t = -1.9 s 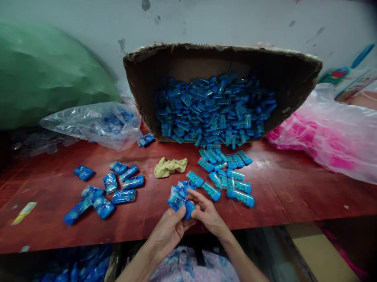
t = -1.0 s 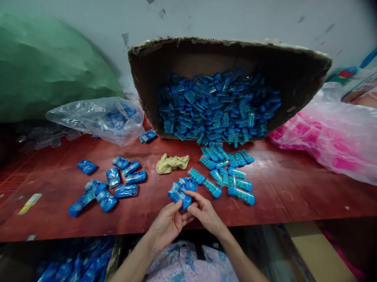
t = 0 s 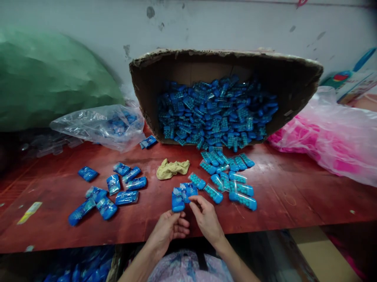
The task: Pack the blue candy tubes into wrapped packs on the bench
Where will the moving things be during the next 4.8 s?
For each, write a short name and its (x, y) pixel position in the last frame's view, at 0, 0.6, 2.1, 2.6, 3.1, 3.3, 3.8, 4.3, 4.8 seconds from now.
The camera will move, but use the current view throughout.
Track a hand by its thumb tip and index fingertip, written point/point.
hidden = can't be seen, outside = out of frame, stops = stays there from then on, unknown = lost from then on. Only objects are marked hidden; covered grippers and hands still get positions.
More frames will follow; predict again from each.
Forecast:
blue candy tube in printed wrapper: (178, 201) (179, 195) (177, 206) (177, 205) (124, 186) (96, 175) stops
left hand: (183, 211)/(184, 214) (181, 204)/(185, 204) (179, 204)/(186, 203) (176, 203)/(184, 203) (120, 190)/(128, 187) (111, 186)/(113, 184) (169, 174)/(170, 165) (170, 192)/(165, 183) (181, 198)/(182, 194)
right hand: (191, 202)/(186, 199) (185, 205)/(184, 194) (184, 216)/(182, 199) (187, 213)/(184, 205) (197, 196)/(193, 188) (199, 185)/(196, 178) (177, 171)/(174, 171) (187, 194)/(184, 195) (184, 198)/(181, 192)

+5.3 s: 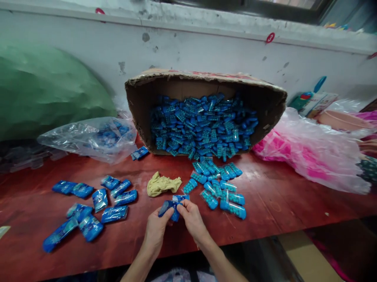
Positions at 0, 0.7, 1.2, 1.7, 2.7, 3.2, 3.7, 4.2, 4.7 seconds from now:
blue printed wrapper sleeve: (168, 208) (171, 208) (169, 210) (165, 208) (165, 210) (167, 209) (174, 216) (178, 217) (161, 213)
blue candy tube: (190, 186) (190, 186) (187, 186) (189, 187) (181, 213) (174, 216) (178, 222) (181, 222) (163, 215)
left hand: (175, 208)/(172, 212) (176, 205)/(175, 210) (167, 208)/(169, 214) (162, 208)/(164, 214) (163, 205)/(167, 212) (171, 208)/(172, 212) (175, 220)/(179, 211) (179, 221)/(183, 217) (156, 212)/(164, 210)
right hand: (177, 204)/(179, 212) (178, 202)/(181, 211) (193, 188)/(188, 183) (192, 194)/(189, 185) (187, 223)/(181, 209) (180, 230)/(175, 215) (180, 235)/(180, 205) (184, 229)/(181, 206) (183, 221)/(180, 207)

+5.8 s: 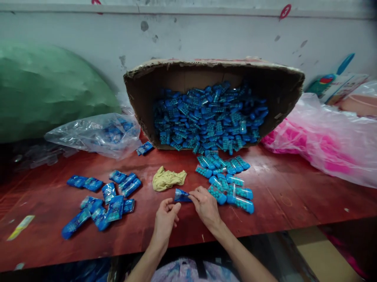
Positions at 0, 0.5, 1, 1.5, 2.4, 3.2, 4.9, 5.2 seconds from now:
blue printed wrapper sleeve: (183, 196) (177, 200) (182, 198) (179, 202) (178, 205) (181, 204) (173, 203) (176, 203)
blue candy tube: (217, 195) (217, 195) (217, 195) (217, 195) (204, 198) (202, 197) hidden (190, 208)
left hand: (180, 202)/(176, 200) (181, 202)/(180, 206) (187, 201)/(183, 205) (181, 203)/(182, 208) (179, 204)/(179, 211) (177, 207)/(177, 210) (173, 204)/(172, 201) (175, 205)/(174, 202)
right hand: (190, 196)/(187, 196) (185, 200)/(183, 197) (187, 198)/(187, 205) (195, 198)/(195, 203) (198, 200)/(198, 188) (204, 201)/(202, 191) unknown

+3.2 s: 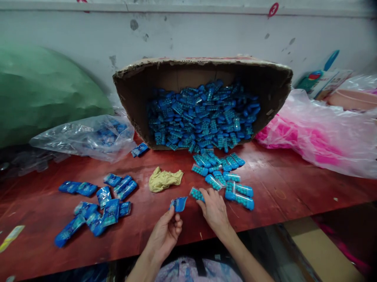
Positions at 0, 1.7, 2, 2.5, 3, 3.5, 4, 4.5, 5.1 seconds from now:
blue printed wrapper sleeve: (178, 204) (169, 203) (173, 204) (170, 206) (173, 204) (178, 205) (176, 207) stops
blue candy tube: (199, 196) hidden (187, 208) (179, 214) (179, 214) stops
left hand: (174, 208)/(175, 210) (170, 204)/(169, 202) (172, 205)/(171, 202) (174, 206)/(175, 206) (179, 212)/(185, 207) (182, 208)/(189, 205) (181, 210)/(187, 206) (183, 208)/(190, 205) (185, 212)/(192, 206)

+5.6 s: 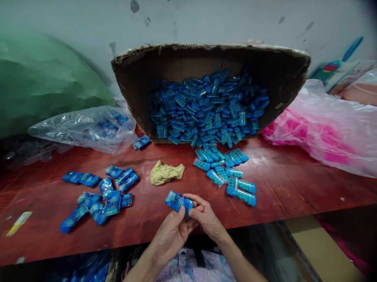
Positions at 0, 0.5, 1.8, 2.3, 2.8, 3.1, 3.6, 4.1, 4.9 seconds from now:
blue printed wrapper sleeve: (177, 202) (177, 202) (175, 211) (168, 202) (165, 204) (167, 206) (168, 204) (167, 206) (166, 208)
blue candy tube: (180, 204) (179, 203) (176, 215) (169, 204) (167, 205) (169, 208) (170, 206) (169, 207) (168, 210)
left hand: (185, 204)/(195, 204) (179, 200)/(184, 203) (184, 215)/(186, 207) (168, 199)/(172, 197) (168, 198)/(169, 200) (169, 204)/(172, 199) (171, 204)/(177, 204) (165, 205)/(160, 197) (170, 206)/(173, 204)
right hand: (187, 212)/(183, 196) (186, 210)/(187, 194) (181, 213)/(177, 196) (176, 213)/(174, 207) (176, 210)/(174, 202) (179, 216)/(177, 198) (178, 217)/(177, 200) (177, 216)/(177, 210) (174, 225)/(172, 214)

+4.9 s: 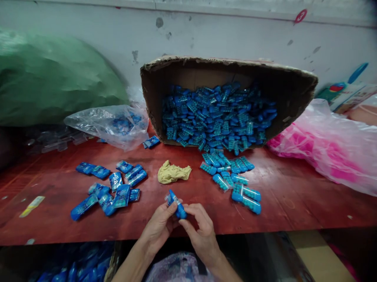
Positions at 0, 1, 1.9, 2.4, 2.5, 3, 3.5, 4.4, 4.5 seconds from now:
blue printed wrapper sleeve: (175, 204) (180, 207) (180, 210) (182, 207) (181, 206) (180, 206) (182, 206) (189, 196) (193, 193)
blue candy tube: (177, 206) (181, 209) (182, 211) (184, 208) (183, 207) (181, 207) (184, 208) (190, 197) (194, 194)
left hand: (179, 203)/(181, 202) (181, 210)/(186, 207) (187, 214)/(191, 203) (191, 210)/(194, 210) (191, 209)/(196, 211) (188, 207)/(193, 209) (190, 211)/(195, 212) (177, 166)/(179, 166) unknown
right hand: (183, 221)/(181, 210) (189, 223)/(187, 201) (190, 227)/(190, 198) (189, 221)/(188, 200) (188, 221)/(187, 200) (187, 220)/(185, 204) (187, 226)/(184, 204) (196, 200)/(196, 193) (198, 198)/(200, 192)

